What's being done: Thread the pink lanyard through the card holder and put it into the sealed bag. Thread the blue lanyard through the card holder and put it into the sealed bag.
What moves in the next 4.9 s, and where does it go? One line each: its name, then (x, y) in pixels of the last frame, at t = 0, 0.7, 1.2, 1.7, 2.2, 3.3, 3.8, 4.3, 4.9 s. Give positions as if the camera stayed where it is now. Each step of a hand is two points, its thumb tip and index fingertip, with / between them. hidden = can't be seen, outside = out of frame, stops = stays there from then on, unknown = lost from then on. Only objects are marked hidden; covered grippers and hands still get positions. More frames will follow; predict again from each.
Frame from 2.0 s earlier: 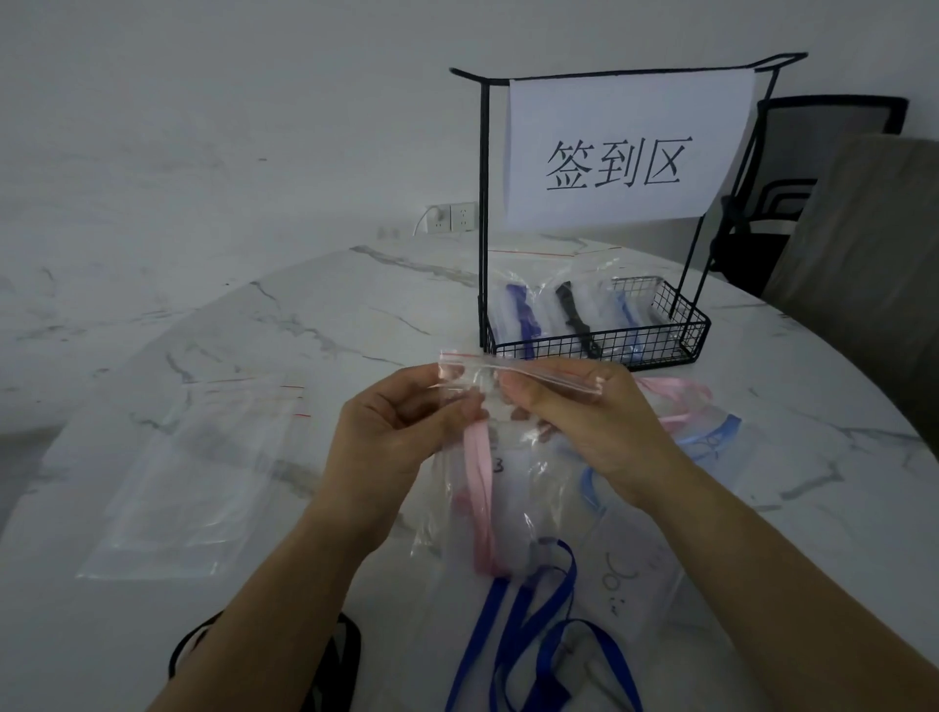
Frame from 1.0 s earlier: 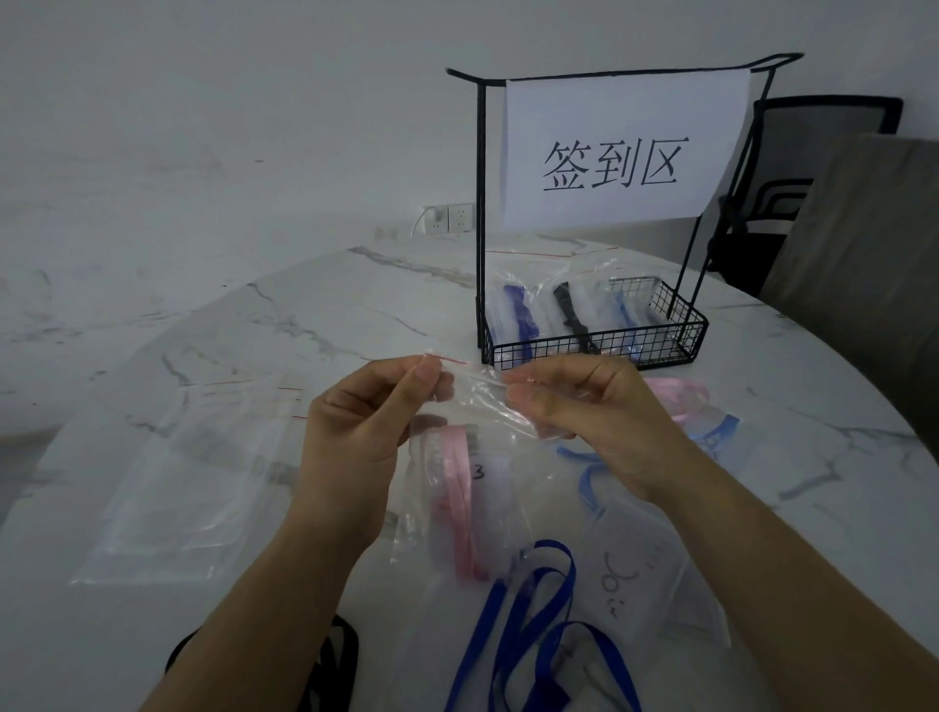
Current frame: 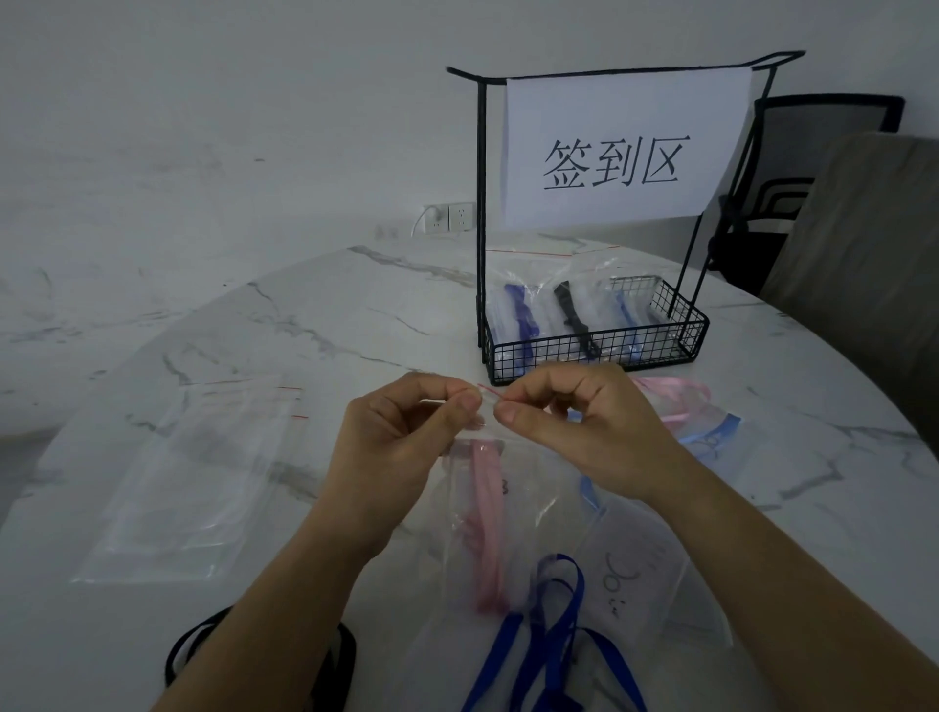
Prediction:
zip bag packed with pink lanyard badge: (491, 506) (481, 504) (478, 507) (469, 501) (475, 499) (477, 476) (507, 378) (632, 315) (641, 289)
left hand: (471, 397)/(479, 399) (459, 385)/(459, 384) (467, 399)/(450, 373) (457, 397)/(438, 370) (434, 384)/(437, 365) (421, 373)/(421, 361) (379, 355)/(394, 349) (469, 442)/(466, 428) (466, 447)/(467, 437)
right hand: (498, 412)/(494, 410) (504, 410)/(502, 410) (509, 407)/(503, 410) (512, 397)/(511, 398) (539, 379)/(522, 380) (539, 357)/(512, 389) (521, 388)/(525, 402) (642, 323)/(647, 333) (664, 288)/(660, 280)

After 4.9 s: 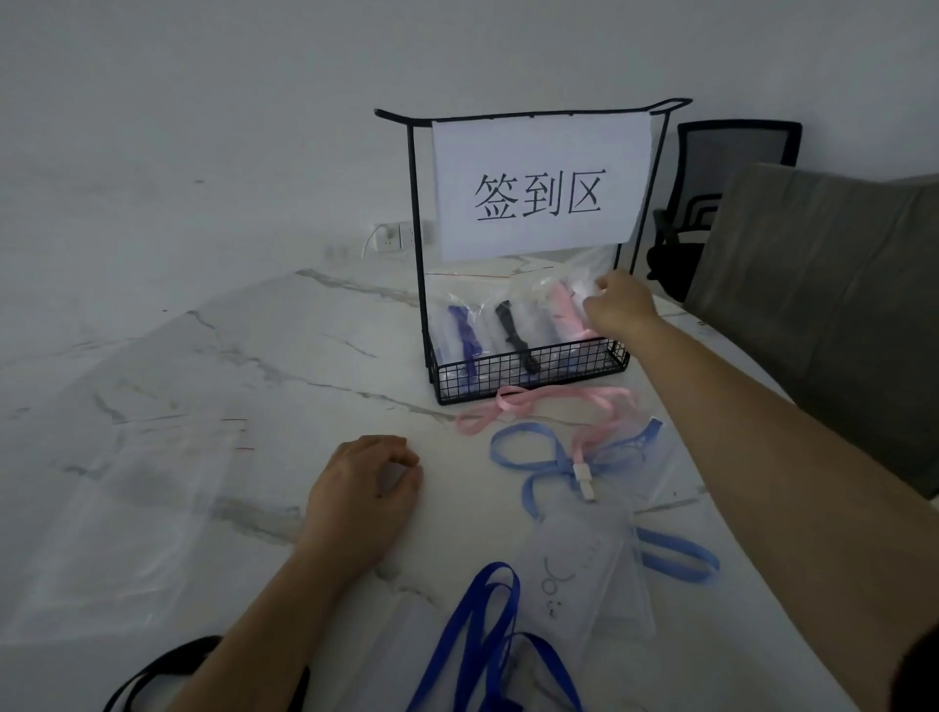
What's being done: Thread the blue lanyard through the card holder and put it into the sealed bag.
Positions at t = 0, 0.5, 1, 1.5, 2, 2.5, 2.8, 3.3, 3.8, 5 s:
clear card holder with pink lanyard: (605, 551) (605, 551) (605, 551) (565, 474) (418, 462) (379, 472) (384, 476) (394, 472) (402, 480) (371, 411)
light blue lanyard with card holder: (555, 465) (555, 465) (555, 465) (598, 450) (486, 468) (481, 490) (485, 481) (538, 445) stops
left hand: (415, 467)/(417, 458) (412, 462)/(416, 454) (408, 463)/(412, 453) (404, 457)/(413, 456) (371, 418)/(406, 449) (356, 440)/(370, 440) (358, 451)/(375, 449) (388, 462)/(394, 445) (398, 463)/(403, 464) (334, 421)/(342, 399)
right hand: (596, 305)/(593, 298) (591, 306)/(601, 297) (567, 411)/(535, 390) (544, 370)/(550, 373) (473, 358)/(463, 368) (515, 403)/(527, 372) (499, 416)/(510, 351) (491, 434)/(473, 389) (474, 401)/(473, 401) (446, 457)/(443, 496)

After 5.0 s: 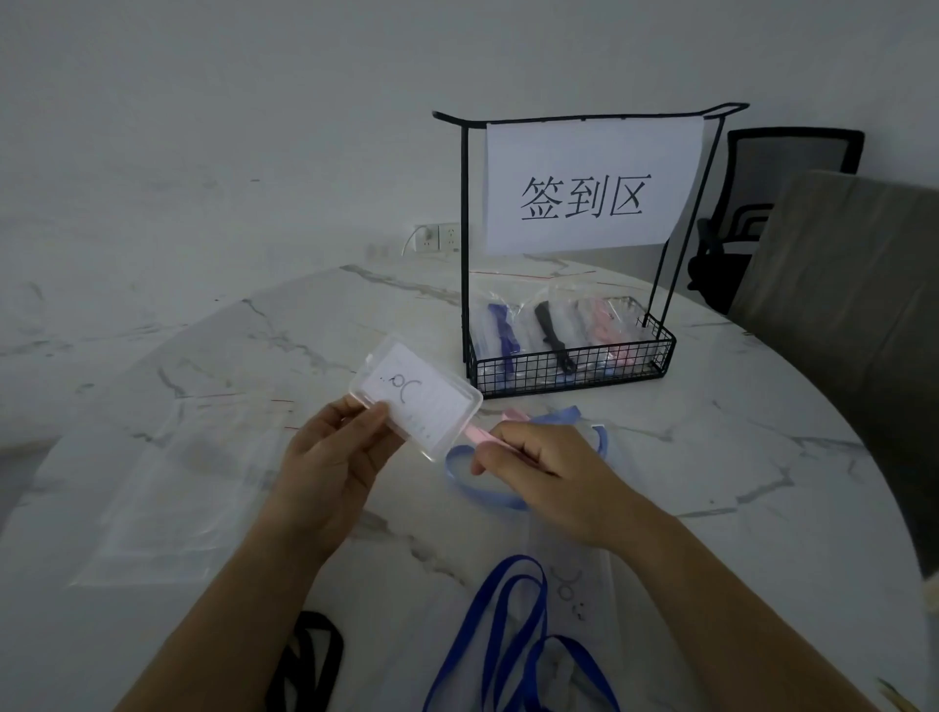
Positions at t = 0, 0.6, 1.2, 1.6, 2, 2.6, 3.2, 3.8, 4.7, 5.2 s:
clear card holder with pink lanyard: (415, 396) (408, 406) (469, 491) (422, 412) (384, 403) (470, 457) (466, 461) (474, 473) (447, 450) (474, 464)
left hand: (377, 407)/(384, 387) (376, 406)/(370, 389) (445, 449)/(471, 422) (382, 408)/(399, 384) (357, 405)/(343, 398) (439, 445)/(456, 411) (430, 448)/(447, 427) (438, 445)/(453, 423) (403, 439)/(402, 421) (413, 427)/(418, 408)
right hand: (482, 447)/(478, 485) (511, 427)/(487, 480) (537, 378)/(509, 396) (463, 446)/(433, 475) (456, 471)/(474, 496) (472, 440)/(483, 410) (469, 489)/(457, 413) (466, 461)/(459, 412) (496, 419)/(482, 391) (475, 442)/(466, 418)

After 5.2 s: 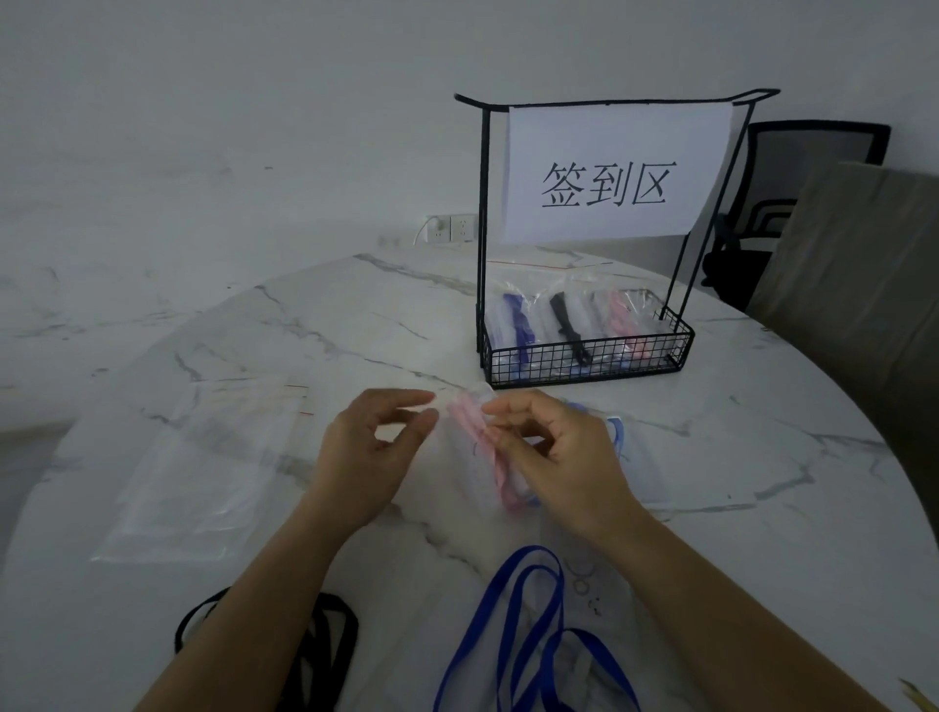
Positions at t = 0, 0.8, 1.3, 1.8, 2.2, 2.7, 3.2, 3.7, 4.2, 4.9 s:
clear card holder with pink lanyard: (489, 451) (507, 456) (503, 451) (491, 487) (492, 495) (492, 497) (493, 421) (499, 393) (476, 404) (464, 419)
clear zip bag with red strip: (211, 458) (272, 444) (277, 440) (322, 415) (399, 438) (412, 374) (434, 390) (456, 399) (450, 415) (442, 467)
stack of empty clear zip bags: (201, 482) (231, 464) (242, 459) stops
left hand: (427, 412)/(433, 393) (350, 420)/(343, 436) (381, 419)/(367, 414) (385, 420)/(388, 426) (430, 438)/(430, 437) (399, 395)/(402, 395) (409, 404)/(408, 399) (438, 416)/(434, 410) (461, 434)/(463, 418) (441, 414)/(440, 428)
right hand: (490, 428)/(482, 404) (503, 439)/(515, 376) (504, 438)/(509, 385) (487, 480)/(480, 394) (486, 486)/(460, 408) (489, 483)/(468, 403) (507, 426)/(511, 379) (512, 398)/(526, 385) (494, 421)/(508, 398) (498, 412)/(498, 371)

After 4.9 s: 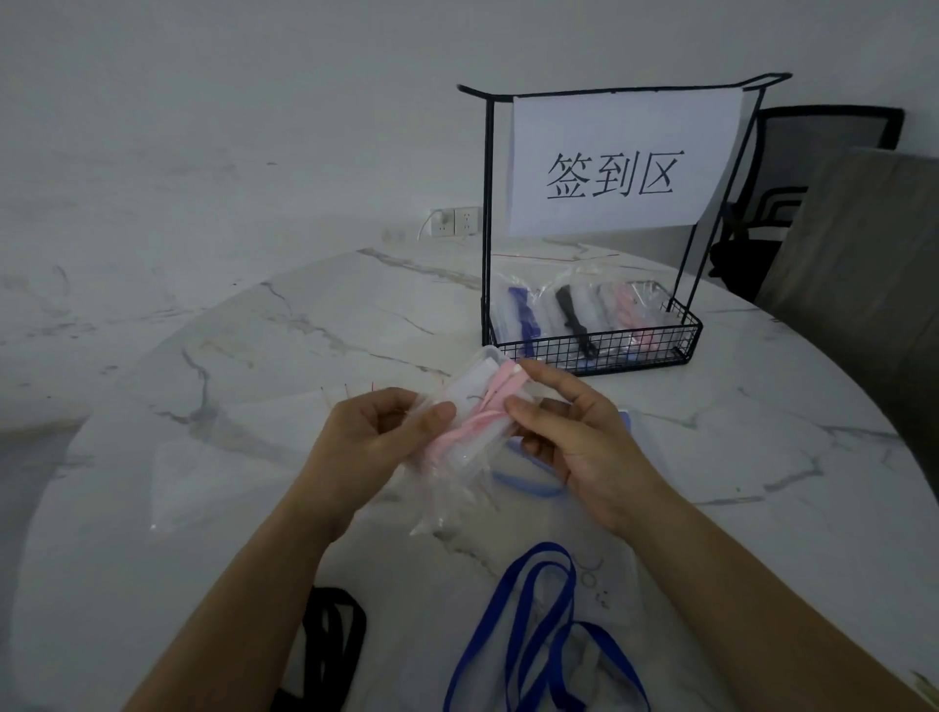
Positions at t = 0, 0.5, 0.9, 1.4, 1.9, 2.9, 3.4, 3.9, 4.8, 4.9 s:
clear card holder with pink lanyard: (474, 414) (480, 419) (465, 435) (494, 440) (487, 467) (503, 494) (511, 498) (510, 501) (521, 523) (518, 520)
clear zip bag with red strip: (453, 462) (471, 450) (467, 443) (482, 426) (481, 453) (500, 475) (508, 475) (503, 487) (515, 505) (512, 504)
left hand: (451, 409)/(450, 423) (452, 407)/(468, 416) (434, 392)/(461, 391) (402, 361)/(446, 359) (422, 370)/(462, 373) (442, 387)/(463, 390) (445, 386)/(459, 385) (467, 397)/(480, 402) (478, 413)/(489, 415) (477, 410)/(488, 414)
right hand: (508, 406)/(507, 365) (512, 403)/(521, 371) (507, 396)/(501, 366) (550, 364)/(524, 365) (512, 407)/(508, 381) (514, 384)/(499, 403) (531, 382)/(517, 375) (530, 403)/(513, 371) (512, 423)/(512, 419) (513, 422)/(510, 416)

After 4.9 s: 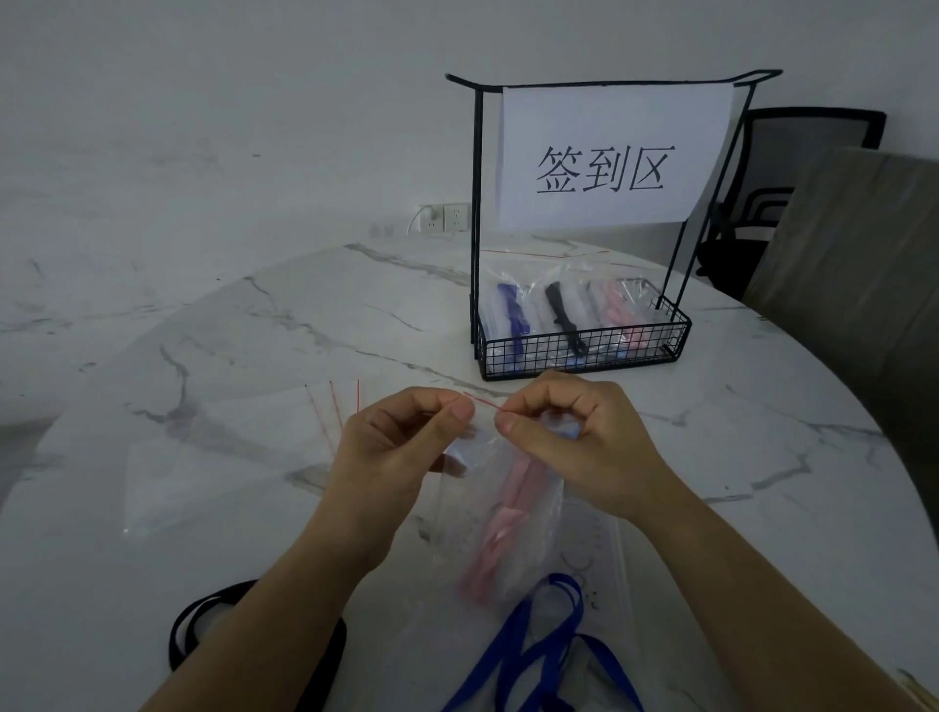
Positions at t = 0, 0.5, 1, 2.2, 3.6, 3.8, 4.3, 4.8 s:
clear card holder with pink lanyard: (505, 523) (502, 524) (497, 520) (481, 518) (551, 291) (527, 296) (507, 307) (512, 309)
clear zip bag with red strip: (499, 506) (497, 506) (490, 505) (474, 499) (553, 282) (529, 289) (507, 300) (512, 303)
light blue lanyard with card holder: (563, 432) (563, 432) (563, 432) (563, 432) (563, 432) (563, 432) (563, 432) (535, 468)
left hand: (463, 410)/(475, 413) (459, 405)/(472, 408) (461, 410)/(443, 399) (456, 407)/(436, 383) (401, 401)/(428, 416) (403, 404)/(427, 420) stops
right hand: (500, 422)/(497, 416) (502, 425)/(500, 422) (505, 427)/(503, 424) (513, 404)/(528, 408) (574, 264)/(569, 267) (545, 266)/(539, 288) (519, 281)/(545, 290) (507, 465)/(529, 449)

